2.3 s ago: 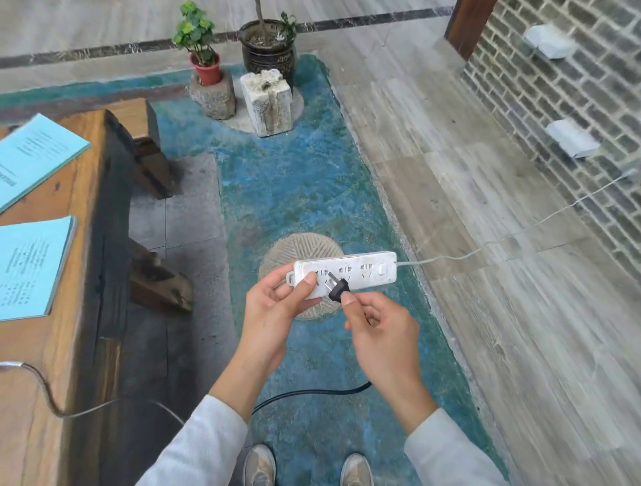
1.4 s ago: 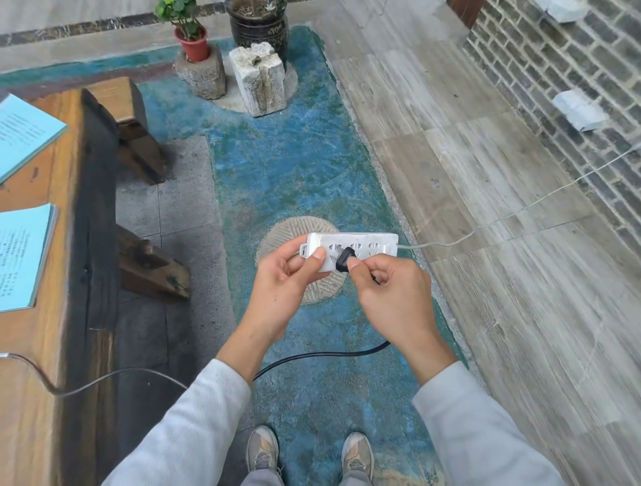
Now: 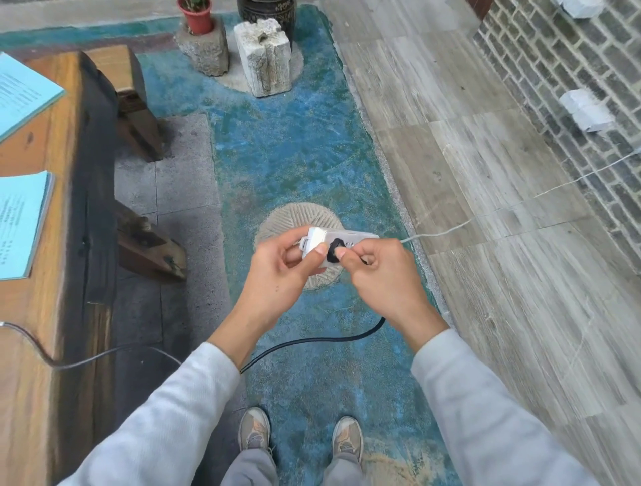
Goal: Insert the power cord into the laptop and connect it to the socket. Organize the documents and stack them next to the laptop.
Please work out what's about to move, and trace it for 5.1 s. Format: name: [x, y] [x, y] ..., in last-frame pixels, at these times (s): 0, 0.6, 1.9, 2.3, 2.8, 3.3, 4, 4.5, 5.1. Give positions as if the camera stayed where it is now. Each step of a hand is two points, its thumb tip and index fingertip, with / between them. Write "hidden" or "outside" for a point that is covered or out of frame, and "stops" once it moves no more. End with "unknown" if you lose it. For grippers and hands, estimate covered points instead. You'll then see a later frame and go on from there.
white power strip: [340, 243] [342, 285] [314, 316] [307, 322] [297, 311] stops
black power cord with plug: [337, 251] [230, 382] [213, 351] [196, 340] [185, 326] [164, 339] stops
left hand: [324, 244]/[328, 228] [322, 303]/[324, 333] [205, 353]/[207, 355] [165, 349]/[174, 345] [155, 341]/[161, 332] [146, 301]/[131, 272] outside outside outside
right hand: [339, 246]/[349, 270] [318, 291]/[307, 291] [216, 345]/[214, 337] [204, 358]/[210, 349] [203, 314]/[215, 313] [179, 264]/[206, 230] outside outside outside

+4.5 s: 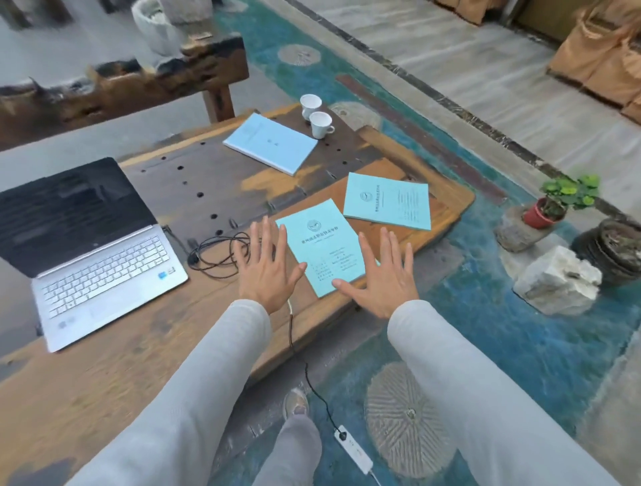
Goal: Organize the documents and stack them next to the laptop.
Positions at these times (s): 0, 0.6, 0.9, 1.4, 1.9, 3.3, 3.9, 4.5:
black power adapter with coiled cable: [225, 253] [225, 253] [225, 253] [225, 253] [225, 253] [225, 253] [273, 267] [231, 287]
teal booklet: [322, 246] [322, 246] [322, 246] [328, 245] [328, 246] [250, 184] [246, 195] [236, 206]
left hand: [304, 260]/[278, 227] [278, 228]/[251, 207] [302, 230]/[276, 213] [322, 243]/[292, 237] [321, 246]/[300, 253] [232, 201]/[227, 200] [281, 255]/[243, 235] [264, 284]/[242, 277]
right hand: [337, 276]/[365, 231] [306, 226]/[319, 196] [323, 220]/[331, 200] [339, 218]/[340, 206] [343, 226]/[344, 221] [267, 169]/[264, 172] [263, 181]/[264, 184] [256, 193]/[256, 195]

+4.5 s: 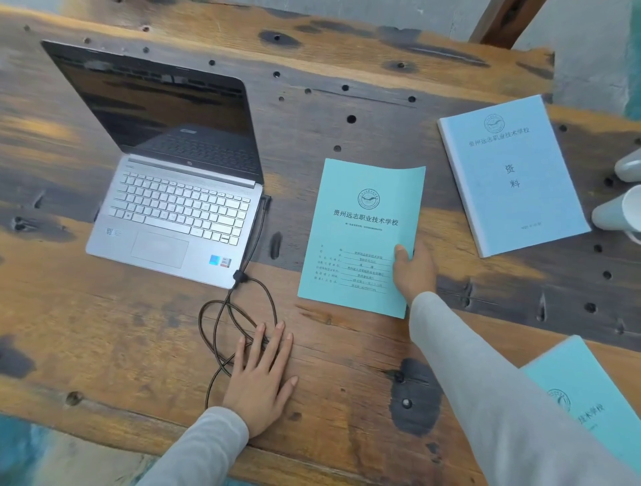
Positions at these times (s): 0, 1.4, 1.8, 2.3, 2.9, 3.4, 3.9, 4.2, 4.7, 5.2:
black power adapter with coiled cable: [240, 376] [248, 414] stops
teal booklet: [363, 238] [356, 259] [364, 265] [364, 265] [364, 265] [364, 265] [364, 265] hidden hidden hidden
light blue bound document: [514, 175] [514, 175] [514, 175] [508, 177] [509, 172] [451, 149] [355, 248] [351, 259] [351, 256] [346, 250]
left hand: [292, 380]/[284, 338] [342, 320]/[334, 281] [451, 263]/[443, 226] [499, 225]/[484, 202] [515, 218]/[504, 183] [467, 195]/[480, 146] [317, 256]/[310, 254] [308, 271]/[296, 266] [303, 269]/[305, 256] [320, 277]/[306, 249]
right hand: [402, 247]/[402, 242] [388, 286]/[400, 260] [494, 250]/[518, 226] [506, 234]/[530, 204] [513, 221]/[512, 207] [502, 199]/[463, 195] [408, 264]/[398, 263] [396, 272]/[395, 275] [391, 271]/[391, 269] [402, 271]/[410, 268]

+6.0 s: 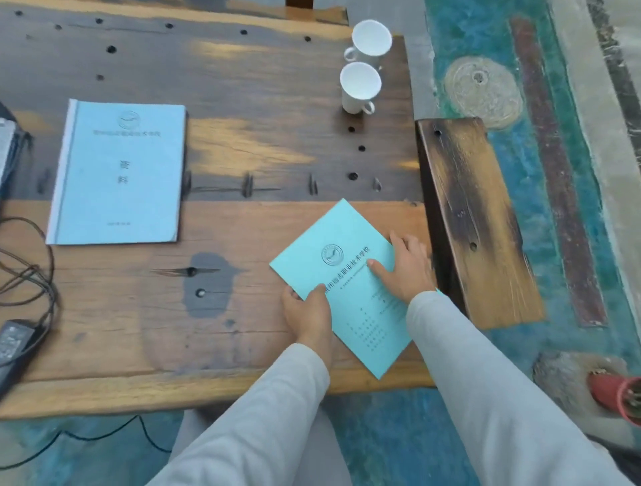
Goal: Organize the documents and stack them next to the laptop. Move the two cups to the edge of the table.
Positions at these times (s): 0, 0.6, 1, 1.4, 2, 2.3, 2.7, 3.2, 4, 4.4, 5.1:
teal booklet: [356, 286] [370, 275] [310, 208] [165, 177] [109, 167] [112, 171] [116, 173] [118, 173] stops
left hand: [321, 289]/[306, 284] [359, 282]/[348, 261] [272, 177]/[283, 185] [112, 179]/[119, 162] [61, 172]/[64, 154] [59, 174]/[68, 166] [57, 171]/[66, 160] [53, 169]/[65, 165] [65, 133]/[81, 144] [227, 124]/[233, 118] [338, 70]/[350, 77]
right hand: [371, 259]/[392, 235] [382, 245]/[393, 243] [348, 197]/[327, 201] [207, 173]/[218, 167] [149, 170]/[163, 149] [156, 168]/[166, 153] [156, 168]/[181, 166] [155, 169]/[176, 159] [207, 161]/[231, 145] [324, 131]/[346, 112] [351, 99]/[371, 66]

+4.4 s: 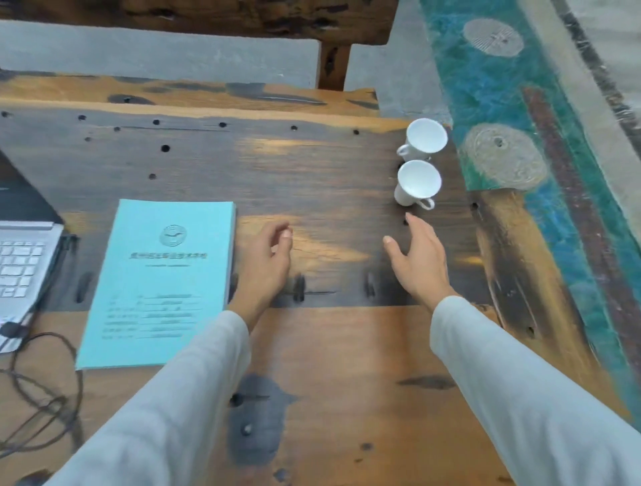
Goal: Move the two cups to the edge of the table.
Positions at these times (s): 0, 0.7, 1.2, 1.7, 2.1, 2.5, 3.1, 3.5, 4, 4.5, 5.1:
white cup: [417, 184] [416, 183] [425, 224] [432, 376] [422, 478] outside stops
white cup: [424, 140] [424, 140] [424, 140] [424, 140] [424, 140] [424, 140] [424, 140] [424, 140] [424, 140] [422, 139] [428, 160]
left hand: [287, 235]/[292, 226] [399, 173]/[408, 176] [401, 214]/[416, 213] [398, 381]/[408, 359] [388, 476]/[421, 462] outside outside/[358, 457] [444, 358]/[384, 330] [434, 189]/[391, 185] [427, 111]/[416, 126] [427, 140]/[423, 150]
right hand: [389, 238]/[410, 215] [411, 199]/[430, 165] [417, 247]/[439, 211] [426, 422]/[453, 356] outside/[426, 421] outside/[420, 447] outside/[453, 415] [491, 354]/[510, 285] [453, 200]/[466, 159] [420, 163]/[443, 127] [425, 177]/[444, 137]

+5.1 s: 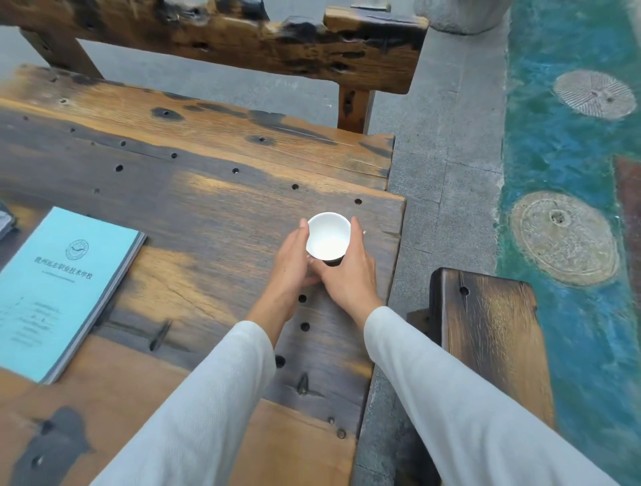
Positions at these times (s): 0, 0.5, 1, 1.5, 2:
white cup: [327, 238] [272, 376] outside outside outside
left hand: [304, 221]/[319, 227] [224, 381]/[255, 366] outside outside outside
right hand: [308, 258]/[356, 217] [240, 422]/[284, 355] outside outside outside

